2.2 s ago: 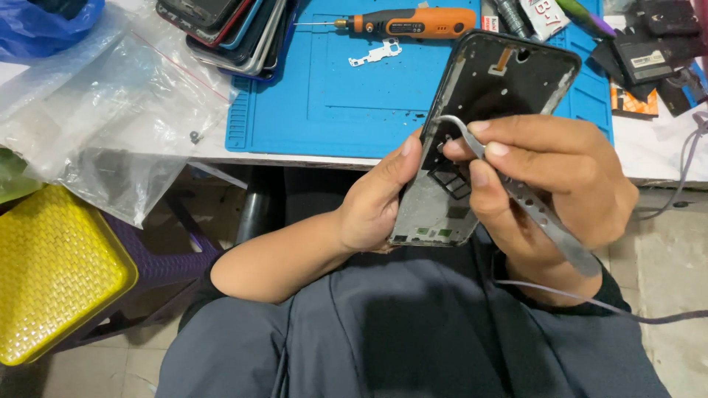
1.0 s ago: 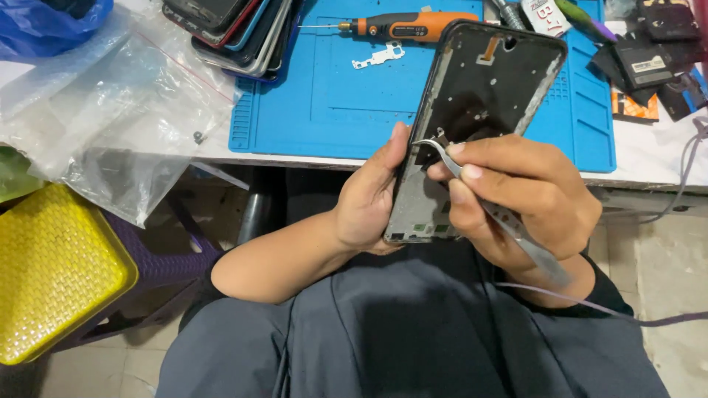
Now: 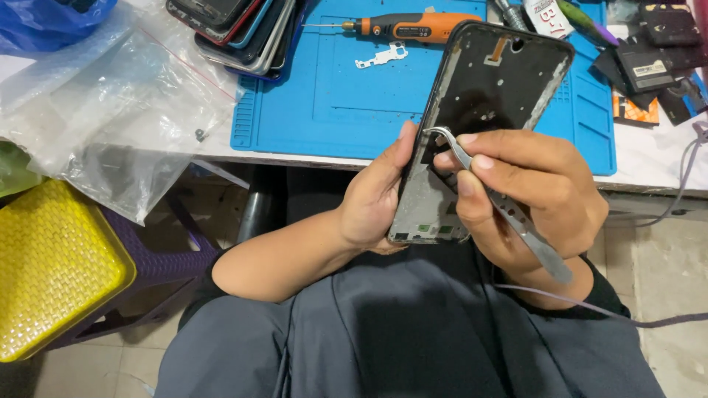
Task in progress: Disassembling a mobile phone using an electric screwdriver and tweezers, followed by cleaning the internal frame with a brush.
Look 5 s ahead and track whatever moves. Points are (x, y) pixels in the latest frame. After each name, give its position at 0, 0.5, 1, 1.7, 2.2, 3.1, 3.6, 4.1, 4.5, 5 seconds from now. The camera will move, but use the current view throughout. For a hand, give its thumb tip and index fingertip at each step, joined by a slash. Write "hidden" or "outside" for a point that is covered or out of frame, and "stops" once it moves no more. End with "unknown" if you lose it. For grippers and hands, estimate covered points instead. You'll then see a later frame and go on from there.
black and grey phone frame: (479, 130) (474, 132) (465, 127) (445, 115) (442, 113) (451, 119) stops
curved metal tweezers: (503, 206) (493, 219) (474, 232) (442, 244) (444, 247) (454, 241) (450, 250) (451, 243) (447, 256) (446, 262)
left hand: (407, 127)/(458, 159) (407, 126)/(442, 169) (401, 120)/(439, 175) (380, 102)/(479, 107) (372, 100)/(478, 107) (390, 110)/(444, 149) (379, 103)/(486, 120) (380, 109)/(459, 141) (377, 101)/(477, 108) (384, 99)/(485, 105)
right hand: (466, 180)/(480, 175) (452, 190)/(460, 182) (441, 212)/(446, 197) (414, 232)/(420, 210) (411, 228)/(419, 217) (424, 226)/(430, 211) (419, 239)/(424, 221) (421, 235)/(425, 216) (408, 236)/(422, 224) (410, 248)/(419, 232)

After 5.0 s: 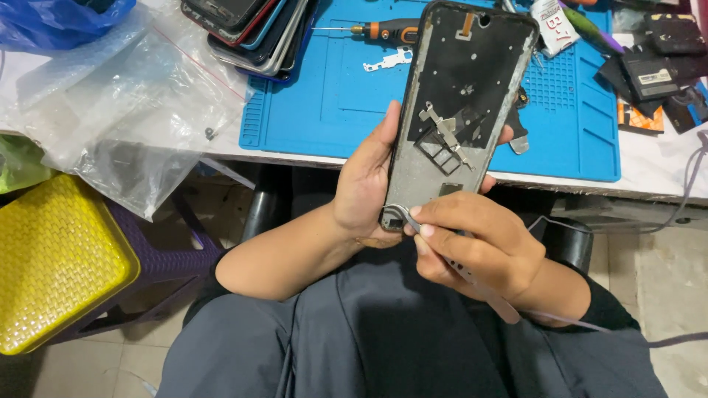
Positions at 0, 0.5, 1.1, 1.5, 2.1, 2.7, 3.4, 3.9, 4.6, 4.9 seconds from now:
black and grey phone frame: (457, 122) (456, 123) (459, 123) (461, 124) (459, 123) (466, 128) (469, 132) (471, 134) stops
curved metal tweezers: (454, 263) (454, 265) (459, 269) (458, 264) (455, 266) (466, 264) (471, 273) (466, 278) (474, 279) (487, 284)
left hand: (394, 102)/(494, 109) (394, 102)/(491, 108) (399, 102)/(495, 112) (403, 103)/(497, 118) (401, 101)/(497, 116) (414, 104)/(507, 120) (418, 106)/(507, 125) (414, 109)/(507, 126) (422, 118)/(504, 138) (417, 113)/(486, 137)
right hand: (417, 249)/(427, 233) (419, 253)/(425, 234) (419, 253)/(427, 245) (419, 245)/(425, 238) (416, 251)/(426, 239) (423, 252)/(434, 244) (429, 263)/(434, 247) (426, 274)/(430, 253) (436, 266)/(427, 241) (442, 275)/(457, 261)

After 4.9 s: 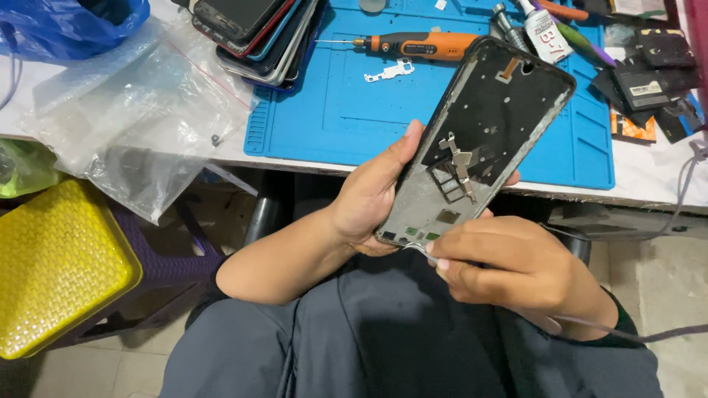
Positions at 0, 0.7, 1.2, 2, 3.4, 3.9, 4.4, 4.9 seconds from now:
black and grey phone frame: (471, 146) (467, 148) (460, 143) (466, 146) (471, 152) (464, 144) (432, 163) (453, 188)
curved metal tweezers: (482, 287) (501, 295) (518, 294) (501, 291) (509, 291) (514, 282) (546, 234) (612, 214)
left hand: (416, 125)/(481, 147) (411, 122)/(496, 149) (391, 124)/(486, 138) (408, 134)/(488, 149) (416, 141)/(495, 151) (417, 135)/(488, 132) (399, 141)/(473, 135) (422, 151)/(494, 155)
right hand: (439, 279)/(453, 265) (458, 280)/(483, 275) (473, 284)/(485, 268) (460, 268)/(451, 258) (468, 269)/(495, 269) (471, 263)/(487, 260) (493, 215)/(515, 203) (570, 176)/(591, 169)

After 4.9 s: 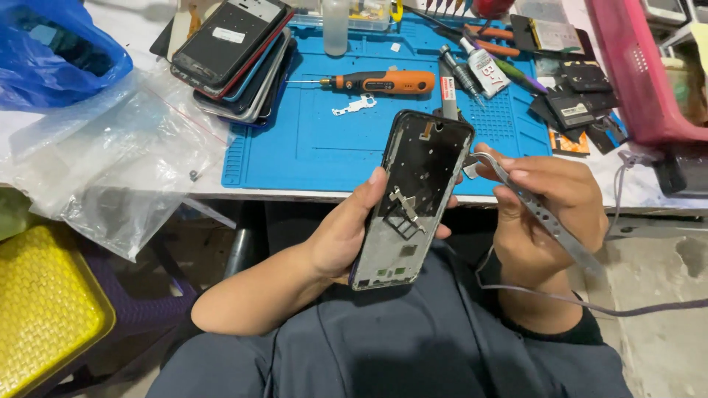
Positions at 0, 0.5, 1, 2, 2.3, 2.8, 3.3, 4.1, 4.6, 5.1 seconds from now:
black and grey phone frame: (410, 201) (416, 204) (417, 206) (414, 203) (415, 201) (415, 202) (415, 202) (401, 191) (389, 181) (368, 166)
curved metal tweezers: (538, 211) (543, 211) (536, 215) (527, 220) (538, 216) (536, 218) (527, 217) (477, 236) (452, 252) (438, 267)
left hand: (379, 171)/(444, 170) (391, 181)/(442, 176) (397, 183)/(445, 173) (391, 176)/(439, 179) (393, 175)/(446, 175) (397, 177)/(445, 176) (397, 175)/(445, 177) (377, 164)/(422, 153) (357, 150)/(417, 148) (326, 142)/(390, 121)
right hand: (501, 183)/(518, 176) (506, 183)/(523, 174) (498, 182)/(512, 178) (483, 190)/(495, 183) (493, 184)/(509, 178) (492, 179)/(508, 178) (493, 179)/(500, 180) (450, 198)/(457, 198) (433, 210)/(434, 210) (415, 231)/(416, 227)

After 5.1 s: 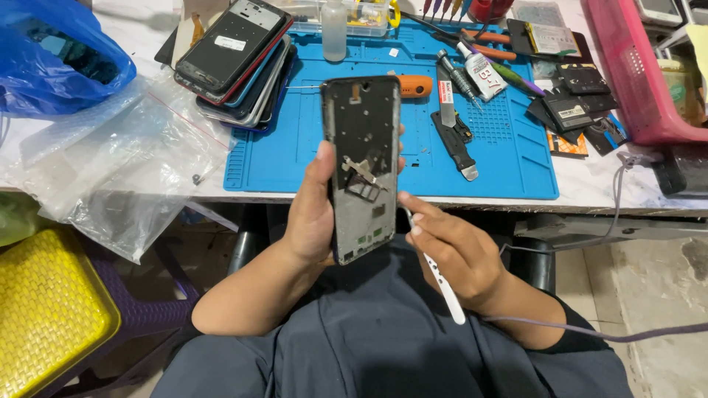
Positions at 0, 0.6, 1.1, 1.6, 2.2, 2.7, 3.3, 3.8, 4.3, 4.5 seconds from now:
black and grey phone frame: (364, 168) (337, 159) (391, 187) (402, 194) (377, 170) (362, 167) (356, 165) (322, 160) (314, 169) (320, 171)
curved metal tweezers: (434, 266) (425, 274) (504, 230) (510, 213) (446, 249) (442, 260) (435, 259) (429, 281) (429, 281) (423, 288)
left hand: (322, 145)/(385, 124) (286, 137)/(356, 112) (358, 160)/(417, 161) (377, 175)/(418, 169) (347, 158)/(389, 125) (322, 159)/(393, 138) (321, 157)/(378, 120) (266, 178)/(345, 107) (259, 210)/(345, 114) (262, 208)/(351, 115)
right hand: (411, 232)/(412, 227) (403, 243)/(403, 240) (472, 212)/(480, 195) (485, 175)/(498, 192) (423, 223)/(428, 234) (417, 245)/(429, 243) (411, 244)/(424, 244) (406, 271)/(417, 265) (407, 272)/(415, 269) (398, 283)/(405, 277)

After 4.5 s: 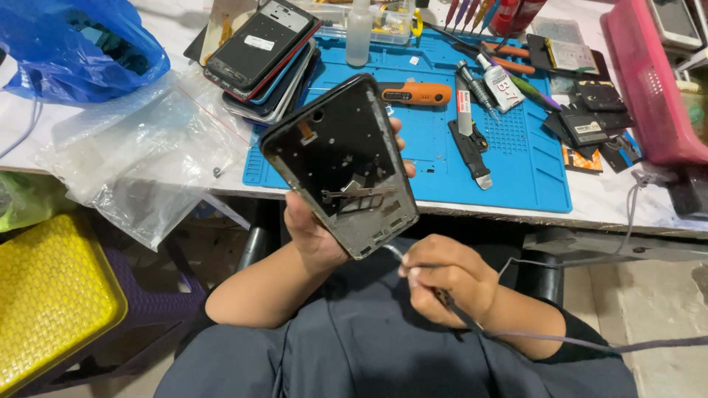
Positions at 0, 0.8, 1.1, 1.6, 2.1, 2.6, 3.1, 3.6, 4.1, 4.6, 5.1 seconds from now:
black and grey phone frame: (345, 169) (359, 167) (402, 179) (409, 215) (401, 211) (399, 205) (402, 203) (403, 204) (399, 205) (407, 204) (401, 228)
curved metal tweezers: (437, 290) (431, 297) (425, 302) (467, 272) hidden hidden hidden hidden hidden hidden (648, 284)
left hand: (290, 200)/(377, 117) (309, 179)/(382, 117) (359, 174)/(420, 136) (372, 168)/(443, 124) (358, 163)/(425, 119) (357, 160)/(426, 115) (358, 157)/(424, 110) (357, 157)/(426, 107) (353, 159)/(423, 108) (362, 159)/(428, 109) (351, 174)/(437, 130)
right hand: (412, 284)/(420, 278) (407, 289)/(415, 287) (403, 301)/(411, 292) (455, 274)/(460, 269) outside/(400, 387) outside/(414, 378) outside/(400, 370) unknown

